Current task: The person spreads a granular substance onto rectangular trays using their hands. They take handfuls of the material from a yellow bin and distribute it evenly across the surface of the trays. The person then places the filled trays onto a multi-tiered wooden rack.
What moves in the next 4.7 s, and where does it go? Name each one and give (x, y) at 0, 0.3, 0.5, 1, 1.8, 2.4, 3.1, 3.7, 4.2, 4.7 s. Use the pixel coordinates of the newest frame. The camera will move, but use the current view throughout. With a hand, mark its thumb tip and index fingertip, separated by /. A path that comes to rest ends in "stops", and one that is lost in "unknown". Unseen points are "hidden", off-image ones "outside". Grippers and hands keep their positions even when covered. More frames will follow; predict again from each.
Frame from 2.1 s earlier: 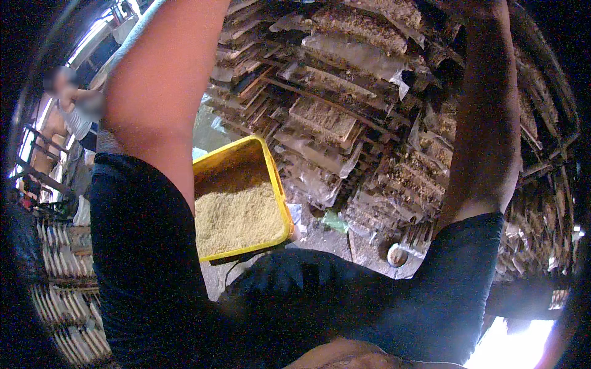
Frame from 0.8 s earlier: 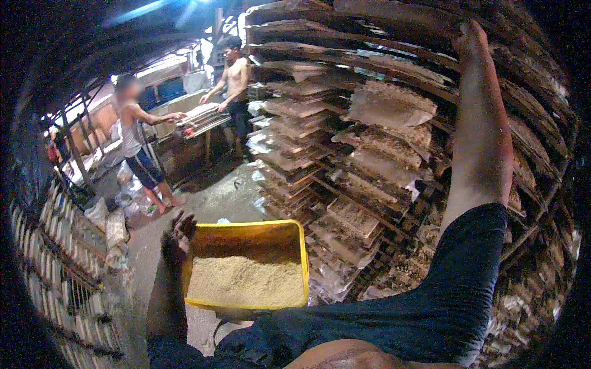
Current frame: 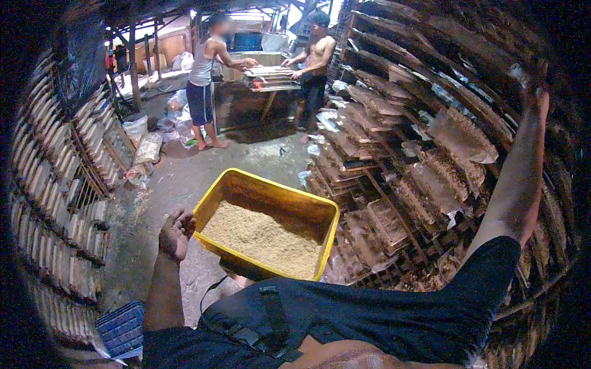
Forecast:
plastic-lined tray with white slab: (482, 48) (479, 38) (473, 42) (471, 45) (487, 50) (526, 65) (516, 39) (378, 87) (256, 207) (251, 221)
left hand: (176, 212)/(183, 210) (173, 209)/(180, 208) (171, 209)/(179, 208) (159, 225)/(167, 224) (182, 227)/(190, 227) (223, 171)/(235, 167) (292, 2)/(339, 29) (244, 26)/(288, 21) (207, 175)/(217, 185) (212, 207)/(220, 211)
right hand: (523, 70)/(527, 68) (523, 74)/(527, 72) (520, 70)/(523, 67) (512, 78)/(515, 75) (538, 94)/(544, 95) unknown

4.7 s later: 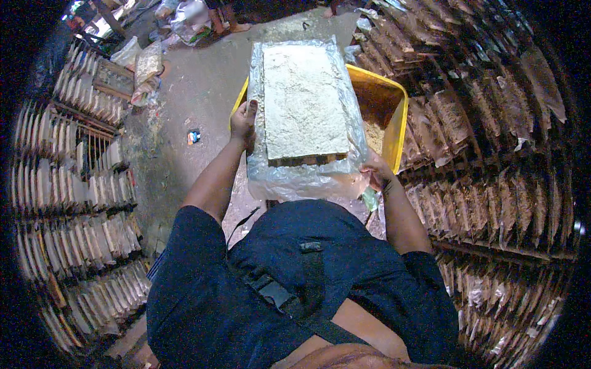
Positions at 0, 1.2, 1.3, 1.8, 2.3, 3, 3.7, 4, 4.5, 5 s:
left hand: (252, 101)/(261, 103) (255, 104)/(260, 100) (258, 108)/(258, 102) (260, 112)/(253, 110) (264, 116)/(258, 117) (250, 111)/(271, 104) (292, 134)/(286, 118) (241, 156)/(229, 136) unknown
right hand: (362, 166)/(355, 143) (336, 133)/(329, 134) (343, 142)/(337, 142) (374, 140)/(376, 138) (375, 140)/(375, 140) (350, 91)/(339, 88) (361, 96)/(348, 94) (361, 80)/(349, 78) (345, 35)/(337, 31) (342, 18)/(341, 14)

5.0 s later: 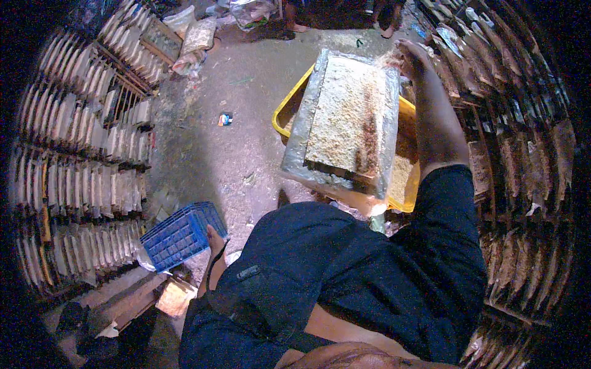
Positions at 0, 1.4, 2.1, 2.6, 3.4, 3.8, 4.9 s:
right hand: (397, 46)/(396, 41) (387, 99)/(380, 96) (356, 50)/(352, 53) (352, 81)/(346, 80) (341, 127)/(335, 125) (341, 161)/(337, 157) (376, 87)/(372, 78)

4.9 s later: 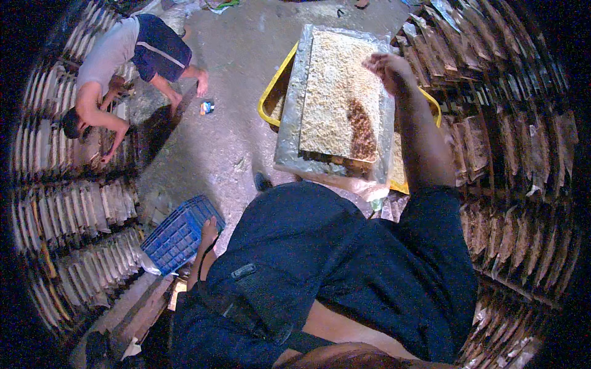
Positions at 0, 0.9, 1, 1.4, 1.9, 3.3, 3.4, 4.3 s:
left hand: (215, 218)/(215, 221) (213, 223)/(214, 227) (212, 216)/(213, 219) (215, 212)/(215, 214) (217, 213)/(215, 214) (207, 198)/(205, 201) (202, 205)/(198, 208) (256, 162)/(258, 149)
right hand: (375, 67)/(370, 57) (387, 43)/(384, 36) (401, 81)/(402, 75) (370, 159)/(369, 161) (399, 80)/(398, 84) (366, 92)/(366, 89) (357, 83)/(357, 80) (354, 116)/(353, 105)

